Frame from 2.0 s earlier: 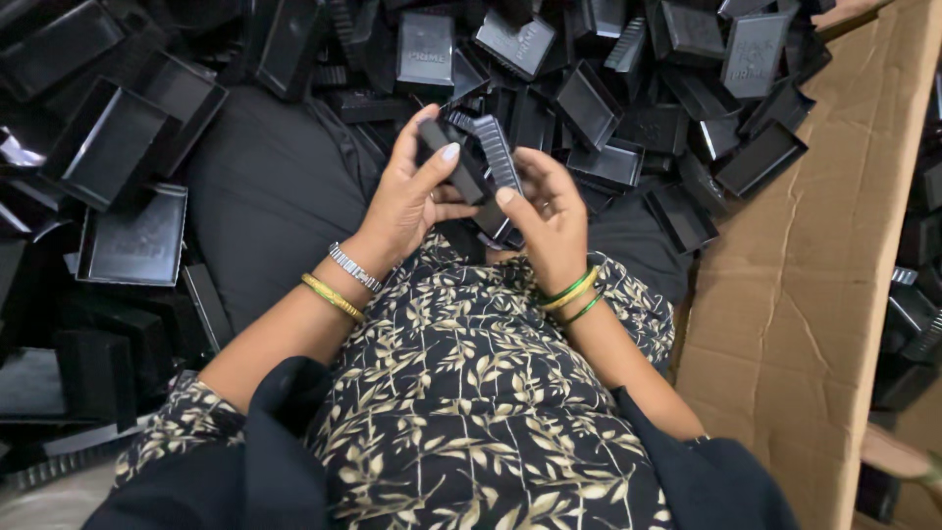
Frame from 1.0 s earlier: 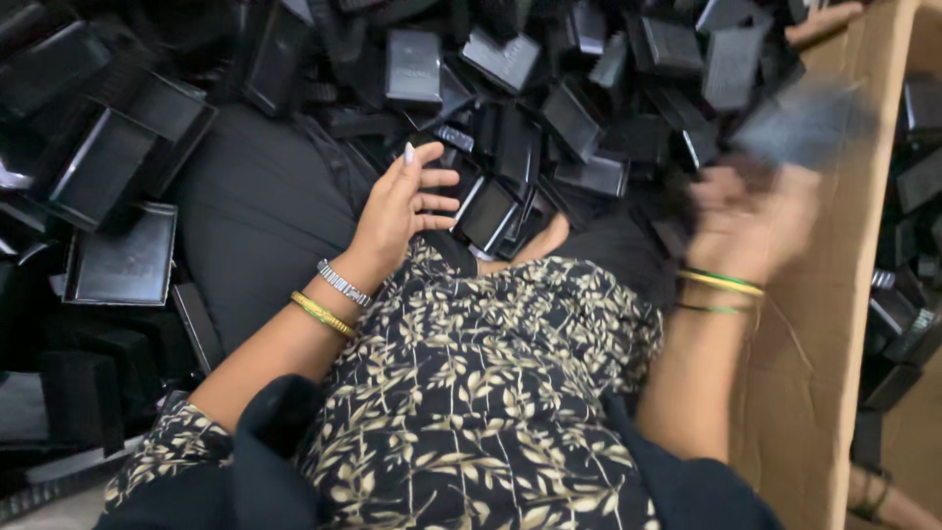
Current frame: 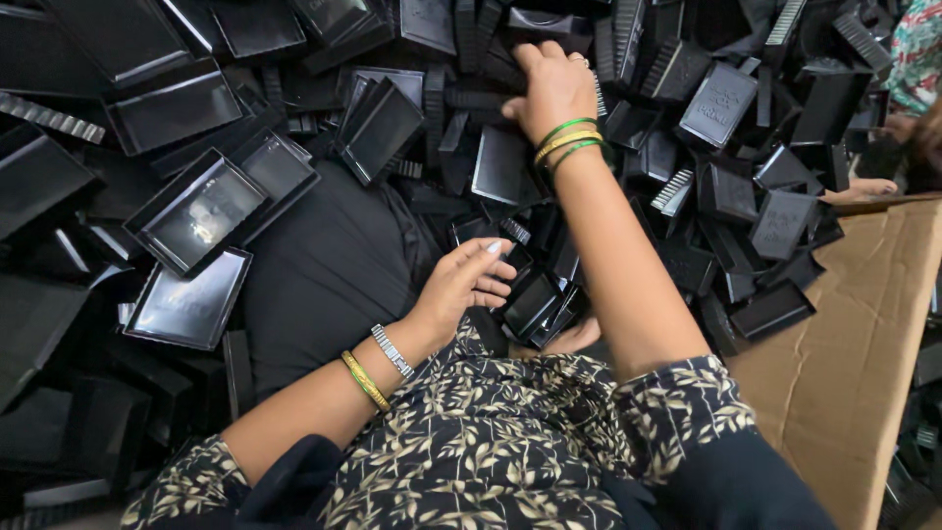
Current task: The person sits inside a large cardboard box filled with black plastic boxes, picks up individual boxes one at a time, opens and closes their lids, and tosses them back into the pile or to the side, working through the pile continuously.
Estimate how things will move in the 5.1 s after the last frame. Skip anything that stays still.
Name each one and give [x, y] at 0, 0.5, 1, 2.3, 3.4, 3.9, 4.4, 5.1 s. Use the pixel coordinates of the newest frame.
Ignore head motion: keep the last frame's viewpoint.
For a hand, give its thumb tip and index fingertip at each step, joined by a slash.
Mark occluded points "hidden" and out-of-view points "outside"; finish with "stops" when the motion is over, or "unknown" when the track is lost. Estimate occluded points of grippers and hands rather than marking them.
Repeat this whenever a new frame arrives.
black plastic box base: hidden hidden hidden [515, 274] [511, 286] [511, 284] [526, 311] hidden
black ribbed box lid: hidden hidden hidden [495, 372] [594, 326] [544, 305] [539, 314] hidden
left hand: [491, 247]/[508, 250] [495, 263]/[510, 262] [493, 257]/[505, 258] [501, 290]/[511, 256] [506, 268]/[516, 230] [516, 286]/[510, 236] [532, 311]/[533, 253] [507, 264]/[525, 266]
right hand: [513, 113]/[521, 55] [511, 101]/[557, 60] [525, 95]/[545, 55] [485, 368]/[521, 307] [614, 322]/[629, 297] [538, 339]/[545, 286] [522, 351]/[545, 290] outside/[941, 357]

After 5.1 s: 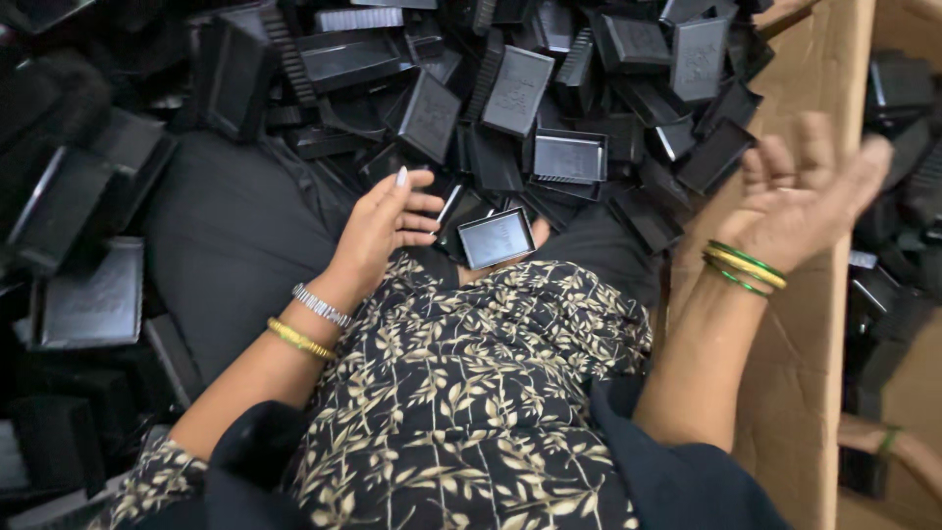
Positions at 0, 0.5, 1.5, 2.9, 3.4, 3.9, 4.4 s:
glossy black embossed lid: [518, 91] [497, 75] [474, 71] stops
black plastic box with ribbed lid: hidden hidden [579, 84] [442, 203] hidden hidden hidden
black plastic box base: hidden hidden hidden hidden hidden [553, 175] [463, 223]
left hand: [398, 177]/[428, 179] [415, 190]/[430, 183] [422, 191]/[439, 189] [417, 192]/[420, 167] [384, 169]/[424, 169] [409, 184]/[432, 181] [447, 229]/[454, 231]
right hand: [862, 154]/[854, 135] [483, 99]/[509, 65] [560, 103]/[573, 58] [439, 242]/[440, 184] [834, 151]/[826, 131] [545, 195]/[557, 185] [454, 261]/[483, 180]

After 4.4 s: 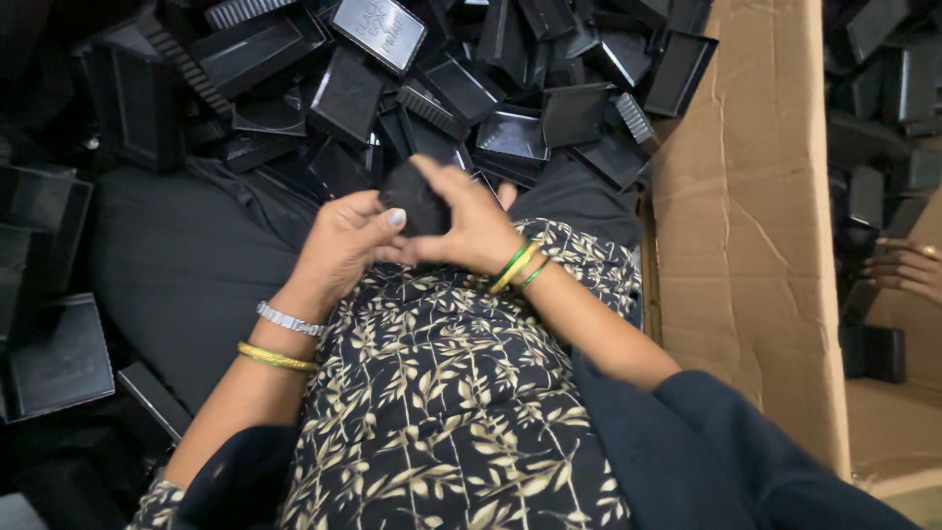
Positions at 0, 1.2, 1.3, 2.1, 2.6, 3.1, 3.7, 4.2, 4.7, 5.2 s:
black plastic box base: [414, 202] [408, 193] [404, 194] [454, 177] hidden hidden hidden hidden hidden hidden
black plastic box base: hidden hidden hidden hidden hidden [525, 39] [386, 199] [380, 191] [360, 189] [367, 188]
black ribbed box lid: hidden hidden hidden hidden hidden hidden [509, 127] [511, 128] [401, 192] [384, 183]
left hand: [399, 212]/[408, 212] [375, 184]/[370, 139] [376, 182]/[371, 142] [372, 183]/[393, 176] [374, 184]/[387, 168] [373, 183]/[390, 169] [339, 168]/[405, 185] [365, 178]/[358, 135] [368, 187]/[347, 130] [381, 195]/[354, 135]
right hand: [414, 243]/[423, 152] [426, 186]/[426, 128] [418, 192]/[414, 141] [491, 160]/[484, 166] [545, 39]/[550, 20] [565, 23]/outside [498, 158]/[506, 130] [497, 175]/[502, 147] [412, 190]/[410, 155] [406, 200]/[396, 150]

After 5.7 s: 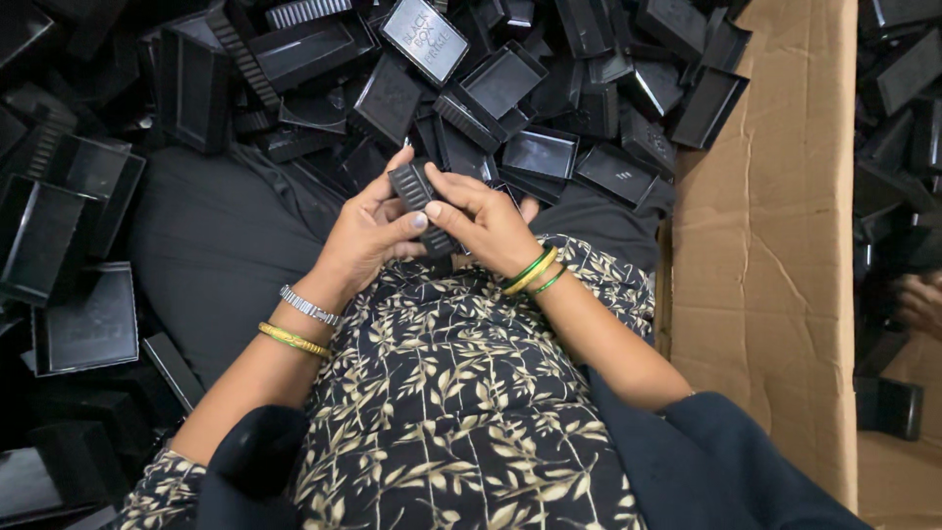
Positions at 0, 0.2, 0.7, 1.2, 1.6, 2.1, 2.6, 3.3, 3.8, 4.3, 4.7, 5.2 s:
black plastic box base: hidden hidden hidden [586, 1] [395, 164] [400, 175] [390, 181] [404, 193] hidden hidden hidden hidden
black ribbed box lid: hidden hidden hidden hidden hidden [507, 101] [427, 193] [411, 185] hidden hidden hidden hidden
black plastic box base: hidden hidden hidden hidden hidden hidden hidden hidden hidden hidden [420, 187] [397, 187]
left hand: [421, 217]/[409, 152] [408, 192]/[413, 173] [402, 181]/[420, 167] [397, 182]/[414, 170] [358, 172]/[391, 148] [367, 167]/[374, 127] [400, 189]/[373, 131] [402, 192]/[410, 168] [407, 186]/[420, 172] [413, 193]/[425, 180] [381, 174]/[430, 180] [370, 166]/[373, 129]
right hand: [434, 215]/[427, 172] [432, 203]/[433, 156] [791, 65]/[811, 38] [573, 35]/[588, 32] [416, 197]/[417, 186] [518, 112]/[526, 94] [442, 202]/[436, 168] [438, 204]/[436, 190] [802, 32]/[819, 18] [580, 87]/[595, 84] [455, 165]/[462, 167] [479, 151]/[489, 135]

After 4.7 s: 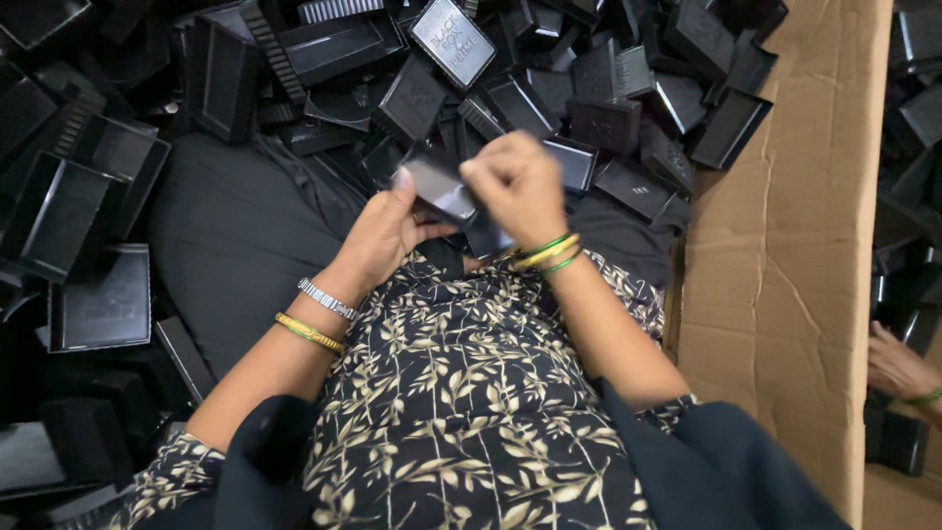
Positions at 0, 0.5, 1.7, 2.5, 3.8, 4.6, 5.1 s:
black plastic box base: [439, 187] [417, 185] [460, 207] hidden hidden hidden hidden
black ribbed box lid: hidden [496, 118] [467, 197] hidden hidden hidden hidden
black plastic box base: hidden hidden hidden hidden [387, 167] [414, 178] [411, 175]
left hand: [402, 172]/[449, 181] [392, 163]/[396, 127] [419, 183]/[435, 179] [420, 184]/[436, 172] [338, 154]/[383, 126] [425, 188]/[398, 125] [420, 181]/[394, 125]
right hand: [475, 167]/[482, 169] [499, 155]/[510, 140] [488, 202]/[486, 191] outside [469, 146]/[482, 140] [440, 184]/[431, 142] [444, 174]/[435, 146]

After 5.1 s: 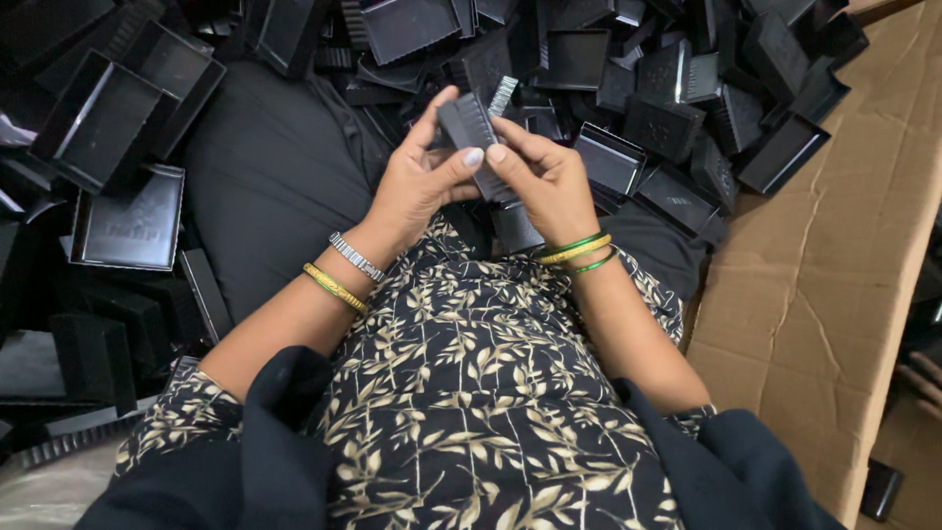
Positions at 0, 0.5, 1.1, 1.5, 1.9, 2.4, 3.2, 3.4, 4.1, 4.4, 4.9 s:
black plastic box base: [462, 146] [467, 185] hidden hidden hidden hidden hidden hidden hidden hidden hidden
black ribbed box lid: [481, 146] [472, 177] hidden hidden hidden hidden hidden hidden hidden hidden hidden
black plastic box base: hidden hidden [513, 159] [528, 143] [489, 147] [383, 84] [438, 133] [460, 133] [472, 152] [480, 163] [463, 150]
black ribbed box lid: hidden hidden hidden hidden hidden hidden [480, 172] [516, 135] [513, 143] [496, 151] [486, 145]
left hand: [472, 154]/[452, 90] [474, 174]/[486, 151] [378, 106]/[421, 115] [380, 113]/[409, 119] [462, 140]/[468, 140] [340, 100]/[370, 85] [405, 97]/[458, 109] [444, 125]/[431, 71] [478, 155]/[455, 87] [485, 169]/[470, 105] [475, 159]/[452, 94]
right hand: [498, 151]/[492, 120] [505, 166]/[510, 143] [851, 135]/[837, 131] [514, 160]/[535, 143] [505, 150]/[509, 110] [394, 149]/[406, 55] [482, 234]/[477, 147] [510, 171]/[512, 124] [517, 164]/[518, 128] [504, 173]/[502, 136] [498, 173]/[502, 138]

